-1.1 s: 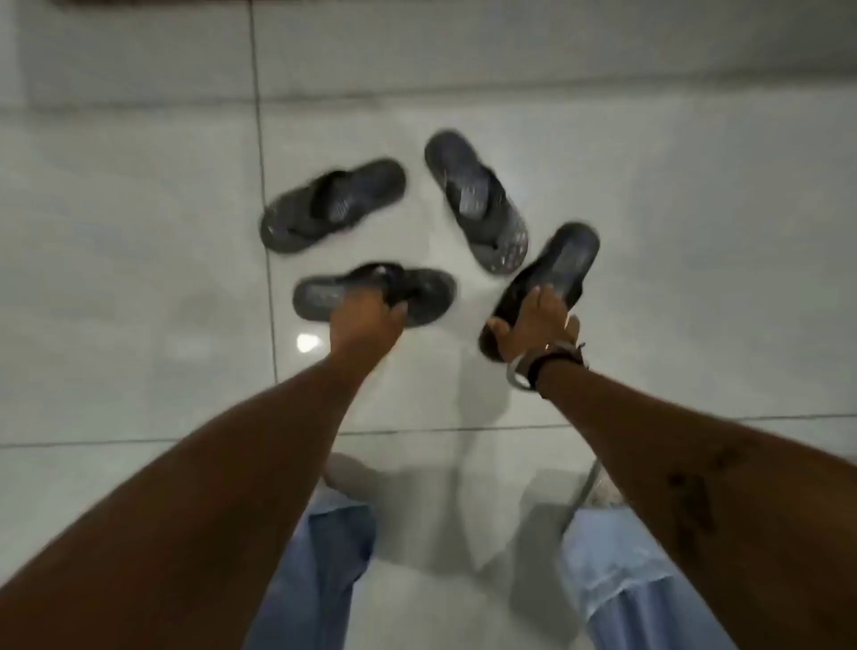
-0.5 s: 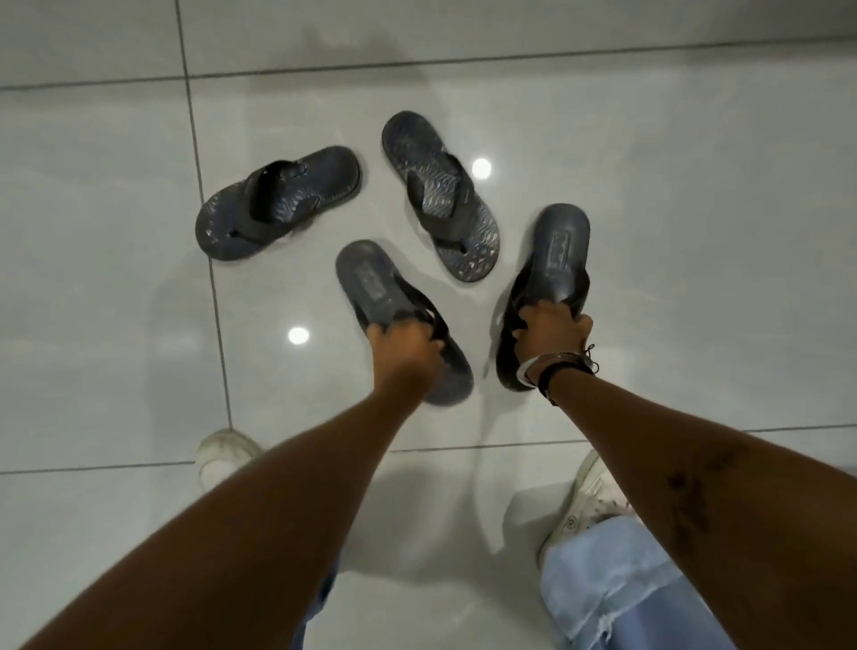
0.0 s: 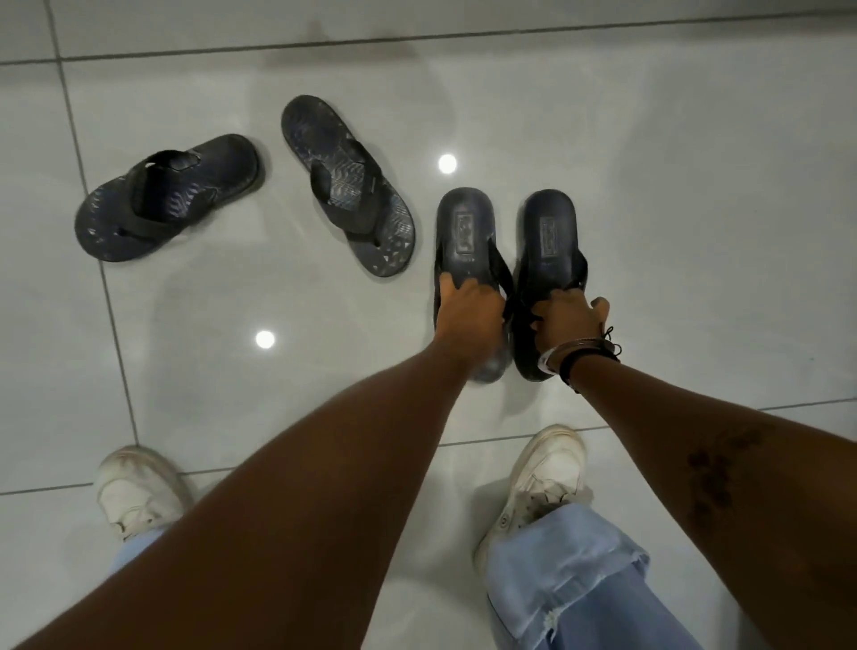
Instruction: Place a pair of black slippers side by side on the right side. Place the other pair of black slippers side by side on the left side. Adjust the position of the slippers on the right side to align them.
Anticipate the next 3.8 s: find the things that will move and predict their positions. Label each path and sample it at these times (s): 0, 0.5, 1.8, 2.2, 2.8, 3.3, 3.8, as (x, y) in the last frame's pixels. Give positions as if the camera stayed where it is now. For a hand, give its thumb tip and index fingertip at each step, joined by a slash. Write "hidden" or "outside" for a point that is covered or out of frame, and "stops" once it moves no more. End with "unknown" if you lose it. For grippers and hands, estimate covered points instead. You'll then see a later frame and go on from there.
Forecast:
dark patterned flip-flop: (166, 196) (166, 196) (170, 262) (172, 265) (35, 174) stops
dark patterned flip-flop: (348, 185) (348, 185) (348, 185) (248, 266) (103, 178) (111, 169) (111, 169)
left hand: (498, 317)/(494, 323) (343, 237)/(351, 213) (219, 255)/(199, 281) (202, 263)/(200, 257) (48, 150)/(41, 164) (158, 147)/(121, 144) (392, 227)/(353, 189)
right hand: (541, 329)/(540, 330) (409, 267)/(402, 226) (305, 256)/(323, 210) (301, 274)/(334, 212) (317, 278)/(337, 210) (360, 245)/(378, 210) (508, 309)/(510, 314)

